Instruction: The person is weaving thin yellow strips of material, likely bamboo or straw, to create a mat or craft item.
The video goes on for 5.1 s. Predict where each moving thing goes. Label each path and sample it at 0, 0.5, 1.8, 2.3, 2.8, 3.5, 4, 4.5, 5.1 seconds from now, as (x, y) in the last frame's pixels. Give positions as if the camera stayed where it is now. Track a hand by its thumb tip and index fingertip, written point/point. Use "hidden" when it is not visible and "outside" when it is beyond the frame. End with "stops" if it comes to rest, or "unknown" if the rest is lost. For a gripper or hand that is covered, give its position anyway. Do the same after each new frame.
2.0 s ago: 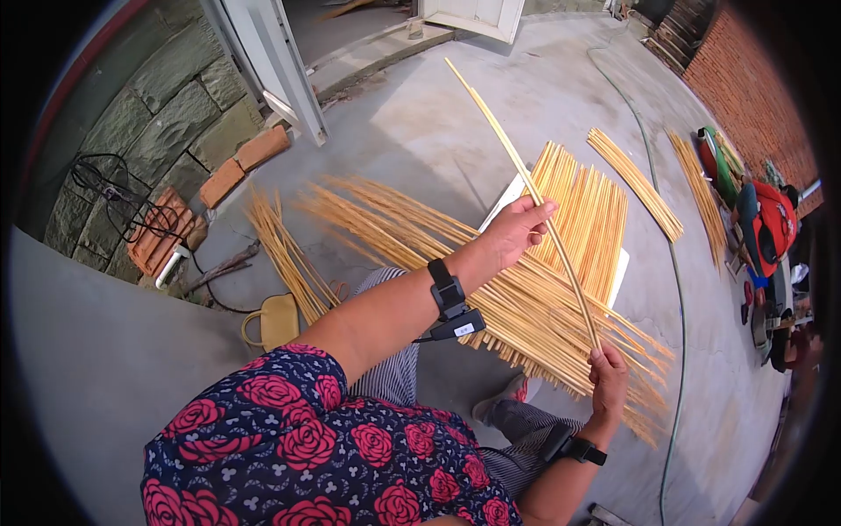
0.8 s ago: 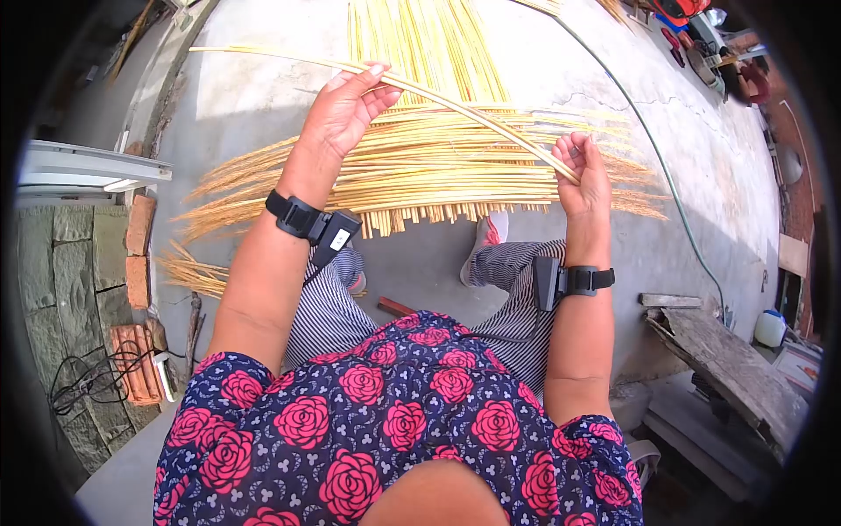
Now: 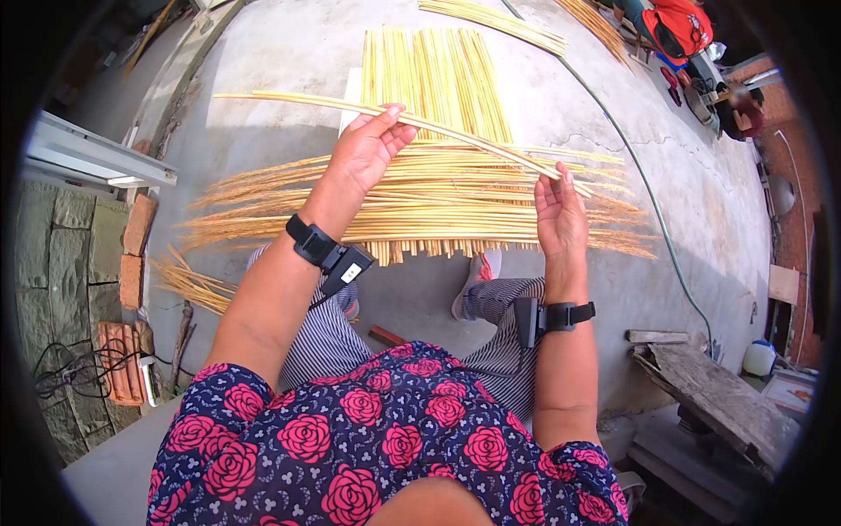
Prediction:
pair of trimmed yellow stalks: (410, 120) (417, 146) (415, 137) (417, 134) (418, 131) (430, 142) (452, 154) (439, 163) (371, 147)
left hand: (392, 110)/(400, 109) (410, 136)/(416, 140) (418, 134)/(424, 138) (424, 132)/(430, 137) (423, 129)/(428, 132) (425, 133)/(429, 138) (465, 160)/(462, 165) (455, 178)/(458, 161) (428, 133)/(421, 124)
right hand: (573, 175)/(558, 170) (569, 188)/(564, 189) (574, 185)/(568, 182) (573, 182)/(567, 179) (570, 178)/(563, 175) (557, 175)/(553, 175) (559, 173)/(555, 175) (557, 175)/(551, 175) (577, 185)/(572, 182)

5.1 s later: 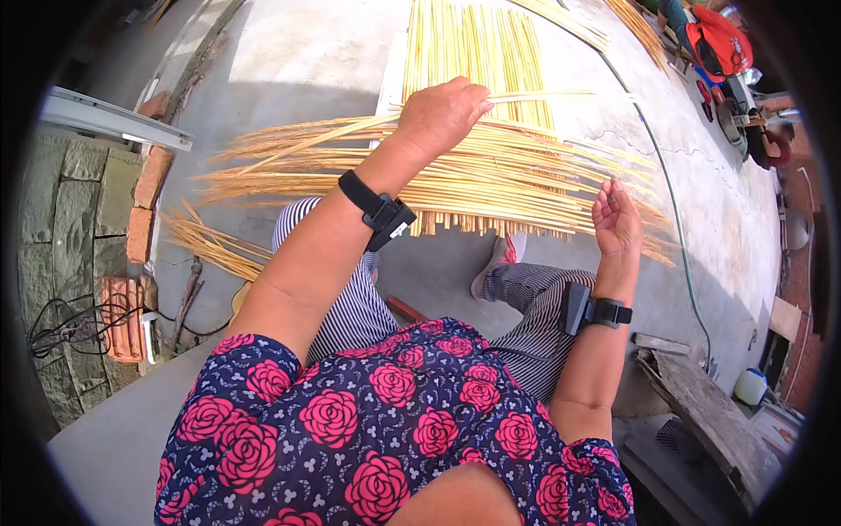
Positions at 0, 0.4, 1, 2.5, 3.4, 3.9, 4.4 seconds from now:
pair of trimmed yellow stalks: (427, 112) (424, 107) (439, 102) (418, 102) (414, 95) (424, 92) (421, 92)
needle with white thread: hidden hidden hidden (477, 206) (497, 155) (499, 154) (514, 153)
left hand: (489, 107)/(482, 97) (488, 99)/(479, 91) (488, 100)/(481, 94) (471, 88)/(463, 84) (466, 81)/(457, 78) stops
right hand: (620, 184)/(615, 179) (602, 182)/(604, 179) (572, 183)/(576, 178) (474, 215)/(473, 212) (501, 155)/(504, 168) (499, 152)/(498, 159) (512, 150)/(513, 155)

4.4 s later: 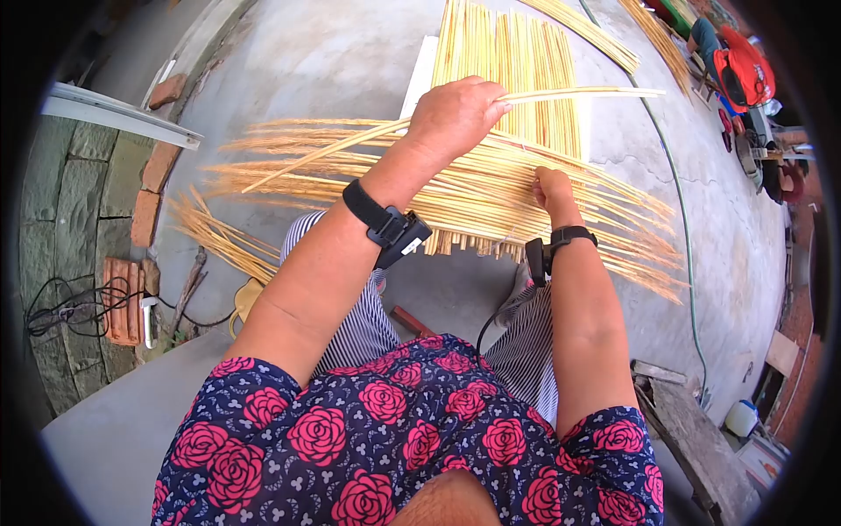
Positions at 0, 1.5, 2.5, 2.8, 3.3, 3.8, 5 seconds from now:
pair of trimmed yellow stalks: (453, 112) (472, 116) (461, 119) (465, 119) (466, 117) (469, 116) (482, 117)
needle with white thread: (536, 176) (552, 164) (602, 293) (744, 391) (769, 220) (459, 108) (528, 143)
left hand: (506, 107)/(497, 100) (497, 126)/(494, 122) (496, 128)/(496, 123) (496, 129)/(497, 123) (496, 127)/(494, 124) (496, 126)/(496, 123) (503, 128)/(505, 121)
right hand: (534, 173)/(535, 178) (549, 164)/(552, 166) (631, 300)/(627, 307) (786, 410)/(770, 424) unknown

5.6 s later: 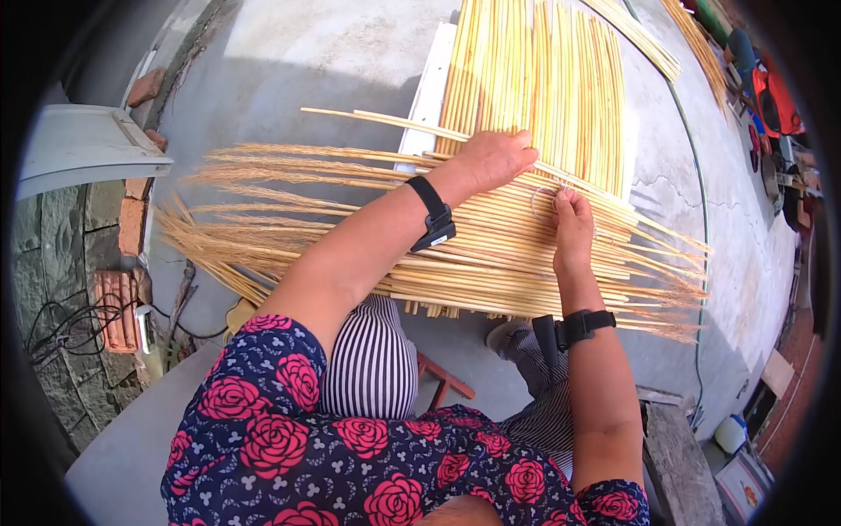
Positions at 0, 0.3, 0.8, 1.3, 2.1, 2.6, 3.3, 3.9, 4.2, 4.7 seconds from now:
pair of trimmed yellow stalks: (497, 149) (494, 147) (496, 147) (497, 148) (497, 147) (498, 148) (492, 148) (480, 145) (480, 150) (484, 162)
needle with white thread: (562, 189) (567, 187) (557, 191) (553, 186) (552, 186) (553, 184) (549, 184) (551, 178) (549, 179) (551, 186)
left hand: (530, 168)/(528, 158) (528, 169)/(525, 160) (529, 168)/(530, 158) (526, 167)/(525, 159) (527, 166)/(529, 156) (527, 167)/(523, 160) (525, 168)/(518, 161) (521, 165)/(516, 161) (520, 167)/(515, 163) (519, 179)/(522, 173)

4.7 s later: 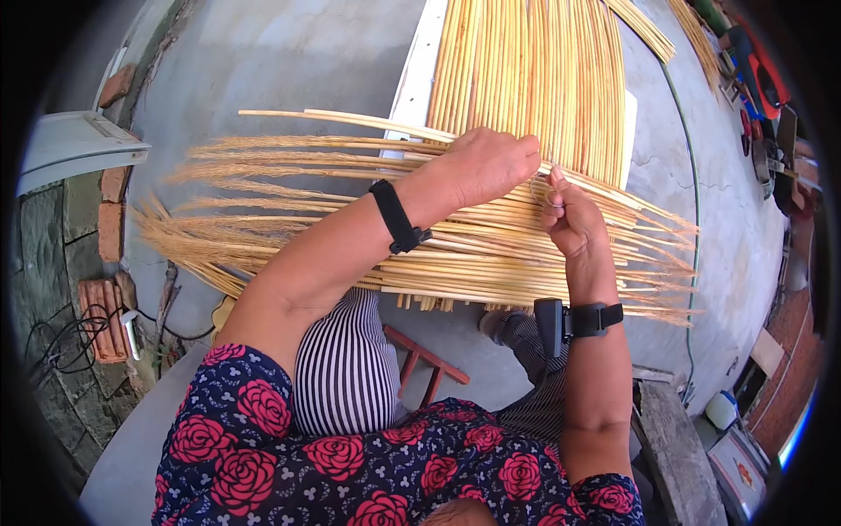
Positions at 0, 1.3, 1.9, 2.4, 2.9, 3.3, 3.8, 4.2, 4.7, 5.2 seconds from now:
pair of trimmed yellow stalks: (480, 146) (519, 121) (528, 130) (514, 143) (514, 141) (509, 136) (495, 138) (501, 141) (502, 142) (514, 143)
needle with white thread: (552, 172) (591, 132) (706, 88) (671, 53) (646, 33) (569, 146) (560, 128) (562, 125) stops
left hand: (518, 164)/(522, 159) (575, 146)/(564, 142) (580, 155)/(572, 152) (559, 159)/(546, 161) (553, 158)/(543, 156) (553, 155)/(548, 152) (547, 152)/(547, 152) (549, 161)/(554, 150) (561, 207)/(566, 154) (560, 207)/(567, 163)
right hand: (561, 164)/(552, 179) (591, 130)/(600, 134) (713, 80)/(691, 82) unknown

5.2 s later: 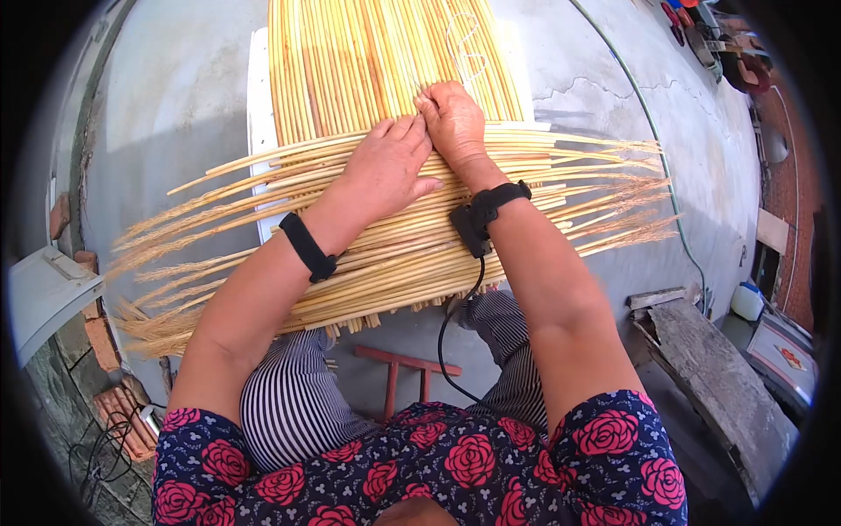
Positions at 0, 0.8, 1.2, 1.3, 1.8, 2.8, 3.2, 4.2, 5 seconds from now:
pair of trimmed yellow stalks: (378, 135) (359, 136) stops
needle with white thread: (422, 95) (417, 94) (405, 114) (407, 114) hidden hidden hidden hidden hidden
pair of tasselled yellow stalks: hidden hidden hidden hidden (180, 408) (221, 334) (227, 332) (136, 441) (147, 436)
right hand: (419, 100)/(426, 98) (417, 103)/(423, 101) (405, 120)/(408, 113) (403, 120)/(407, 114) (405, 115)/(417, 104) (403, 118)/(414, 114) (402, 118)/(412, 113) (404, 117)/(416, 106) (407, 118)/(413, 115)

